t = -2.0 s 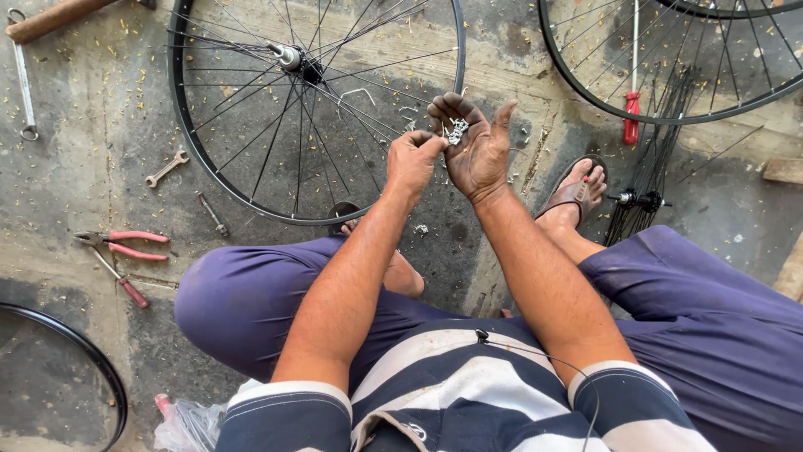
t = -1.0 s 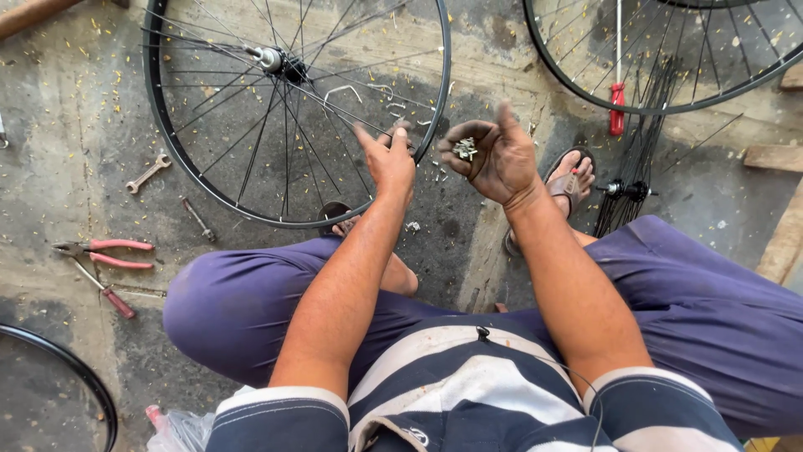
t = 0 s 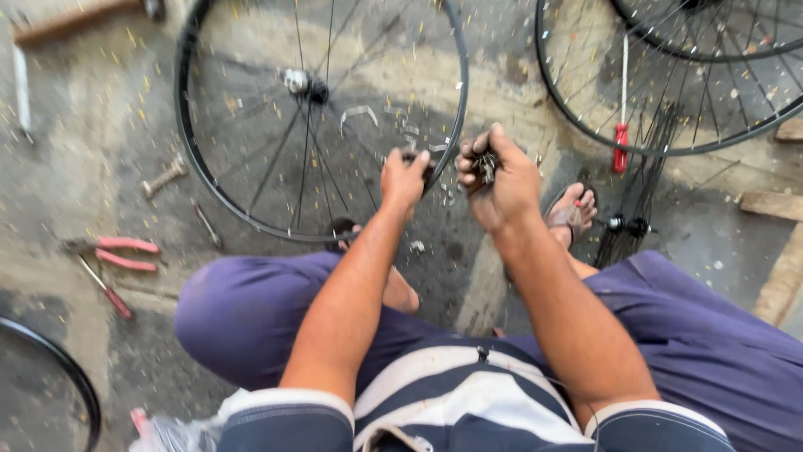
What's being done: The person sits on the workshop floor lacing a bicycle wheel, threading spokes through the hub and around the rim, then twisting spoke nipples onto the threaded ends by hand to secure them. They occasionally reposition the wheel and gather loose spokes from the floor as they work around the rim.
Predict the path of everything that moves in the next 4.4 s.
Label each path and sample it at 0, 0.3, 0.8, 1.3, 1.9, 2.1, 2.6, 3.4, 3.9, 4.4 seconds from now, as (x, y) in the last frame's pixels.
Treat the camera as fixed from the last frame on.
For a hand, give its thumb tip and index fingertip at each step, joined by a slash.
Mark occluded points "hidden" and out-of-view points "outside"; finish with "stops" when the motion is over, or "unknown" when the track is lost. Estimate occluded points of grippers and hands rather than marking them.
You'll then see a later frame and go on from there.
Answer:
black partly laced bicycle wheel: (319, 92) (332, 102) (340, 105) (344, 110) (339, 99) (346, 103) stops
left hand: (427, 153)/(419, 157) (447, 159)/(439, 162) (460, 159)/(452, 162) (466, 160)/(458, 163) (459, 157)/(449, 159) (458, 161)/(447, 158) (452, 166)/(449, 162) stops
right hand: (498, 138)/(483, 157) (485, 194)/(483, 190) (493, 186)/(494, 180) (489, 183)/(494, 174) (474, 179)/(477, 175) (465, 173)/(460, 162) (454, 171)/(452, 157) (458, 167)/(455, 156) (458, 174)/(457, 156) (458, 175)/(457, 156)

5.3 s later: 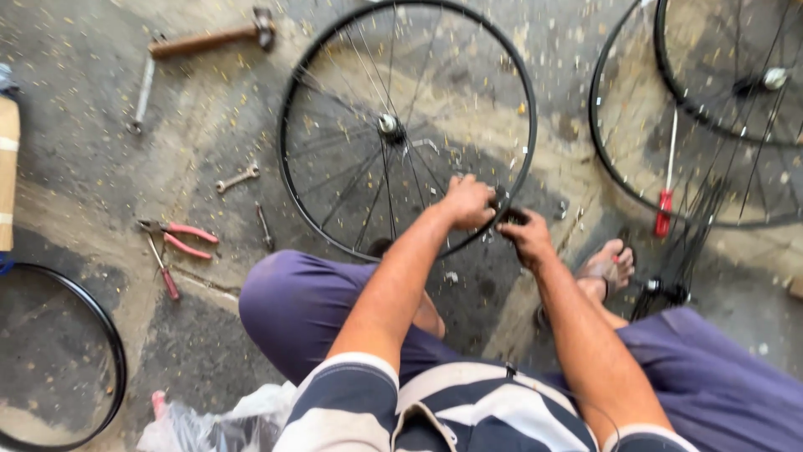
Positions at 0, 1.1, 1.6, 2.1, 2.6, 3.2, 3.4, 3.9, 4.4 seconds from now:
black partly laced bicycle wheel: (401, 132) (396, 136) (408, 141) (425, 147) (427, 155) (425, 148) stops
left hand: (494, 213)/(490, 208) (452, 206)/(436, 202) (490, 217)/(486, 217) (525, 214)/(520, 211) (529, 220)/(522, 218) (527, 223)/(519, 215) (527, 221)/(513, 211) (522, 225)/(505, 209) (523, 224)/(507, 207)
right hand: (497, 224)/(497, 206) (500, 216)/(495, 208) (529, 204)/(529, 199) (543, 234)/(547, 226) (537, 238)/(541, 229) (532, 235)/(536, 225) (531, 237)/(534, 226) (528, 242)/(530, 229) (526, 243)/(530, 228)

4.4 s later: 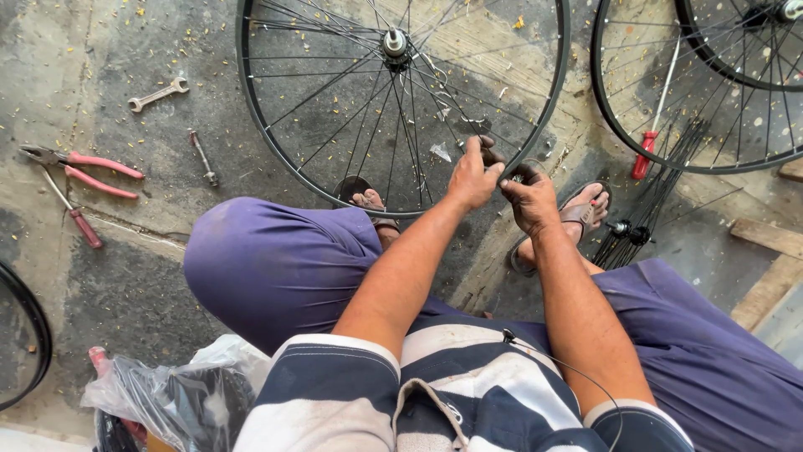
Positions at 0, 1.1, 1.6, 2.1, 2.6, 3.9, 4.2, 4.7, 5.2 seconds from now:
black partly laced bicycle wheel: (400, 60) (399, 59) (407, 52) (404, 50) (402, 48) (415, 79) (415, 81) (414, 76) (412, 46)
left hand: (503, 162)/(487, 142) (505, 161)/(490, 142) (467, 120)/(446, 109) (429, 89)/(401, 80) (431, 145)/(412, 133) (513, 155)/(505, 151) (514, 156)/(506, 152) (512, 156)/(504, 153) (502, 170)/(503, 163)
right hand: (503, 182)/(508, 166) (513, 177)/(510, 166) (520, 147)/(521, 155) (518, 143)/(520, 150) (512, 138)/(513, 146) (530, 178)/(534, 170) (523, 178)/(529, 168) (520, 176)/(527, 168) (508, 171)/(507, 158)

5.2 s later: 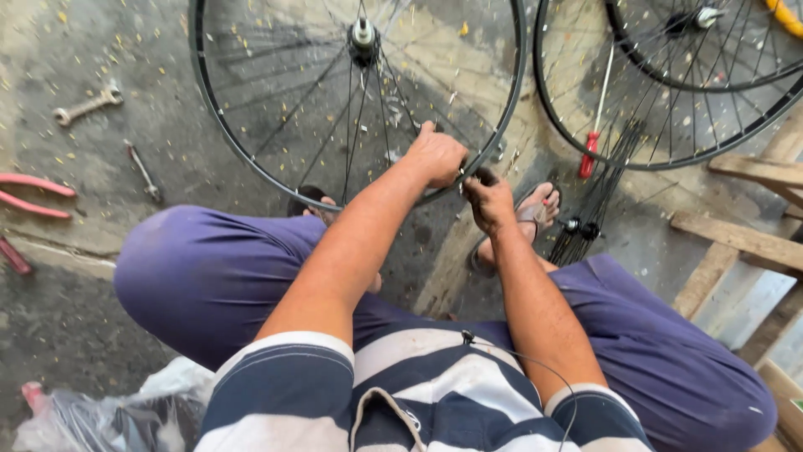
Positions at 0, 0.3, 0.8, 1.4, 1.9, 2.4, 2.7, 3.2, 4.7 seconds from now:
black partly laced bicycle wheel: (363, 53) (361, 53) (363, 53) (363, 48) (358, 56) (357, 55) (356, 51) (327, 82) (341, 80)
left hand: (458, 173)/(459, 167) (459, 168)/(454, 169) (460, 167)/(455, 167) (455, 168)/(452, 167) (451, 170)/(448, 165) (406, 144)/(389, 132) (409, 168)/(396, 161) (439, 150)/(431, 147) (469, 152)/(459, 145)
right hand: (464, 174)/(463, 162) (463, 175)/(463, 163) (462, 182)/(466, 162) (465, 181)/(465, 162) (464, 183)/(462, 166) (459, 168)/(458, 161) (457, 157)/(455, 149) (472, 148)/(475, 146) (469, 169)/(476, 158)

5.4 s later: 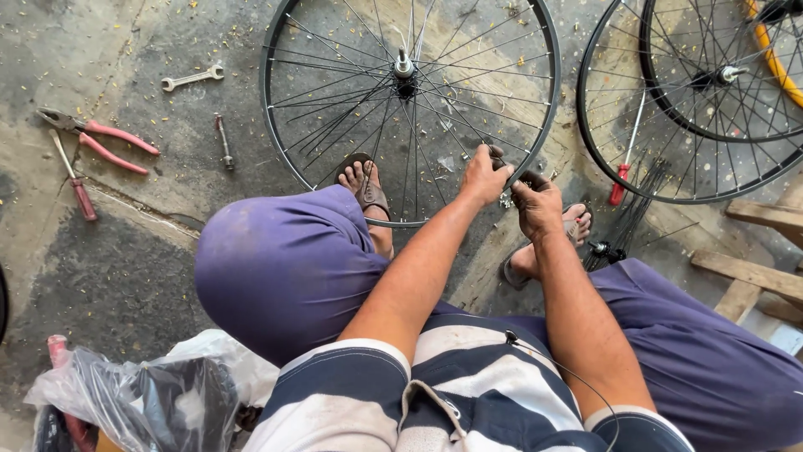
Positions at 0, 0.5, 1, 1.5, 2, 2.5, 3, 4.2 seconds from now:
left hand: (517, 163)/(497, 150) (513, 158)/(495, 150) (498, 166)/(493, 160) (509, 174)/(503, 169) (515, 170)/(508, 169) (464, 108)/(460, 97) (381, 90)/(381, 81) (400, 127)/(385, 116)
right hand: (512, 179)/(516, 166) (516, 176)/(514, 167) (508, 173)/(510, 166) (512, 182)/(511, 173) (521, 184)/(518, 173) (513, 167)/(513, 168) (495, 162)/(497, 164) (498, 156)/(502, 159)

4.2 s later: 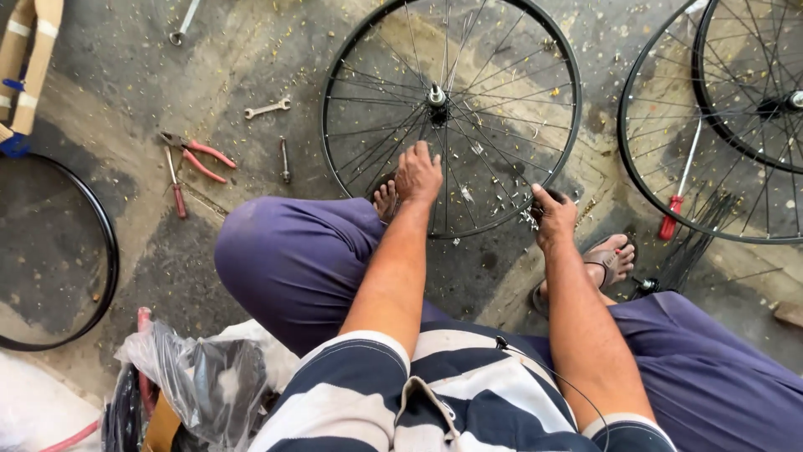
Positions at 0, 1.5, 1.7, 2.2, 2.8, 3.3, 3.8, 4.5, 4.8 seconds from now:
black partly laced bicycle wheel: (447, 116) (456, 108) (458, 107) (456, 105) (449, 104) (449, 106) (456, 103) (461, 106) (462, 107)
left hand: (438, 152)/(424, 141) (534, 183)/(521, 174) (537, 182)/(523, 175) (540, 177)/(528, 165) (535, 186)/(525, 181) (534, 187)/(523, 183) (531, 191)/(536, 173) (545, 191)/(549, 178) (545, 192)/(549, 178)
right hand: (534, 182)/(539, 186) (562, 190)/(562, 185) (560, 185)/(557, 189) (542, 193)/(543, 183) (533, 202)/(536, 196) (531, 206)/(535, 203) (533, 187)/(533, 181) (541, 191)/(543, 182) (540, 192)/(543, 183)

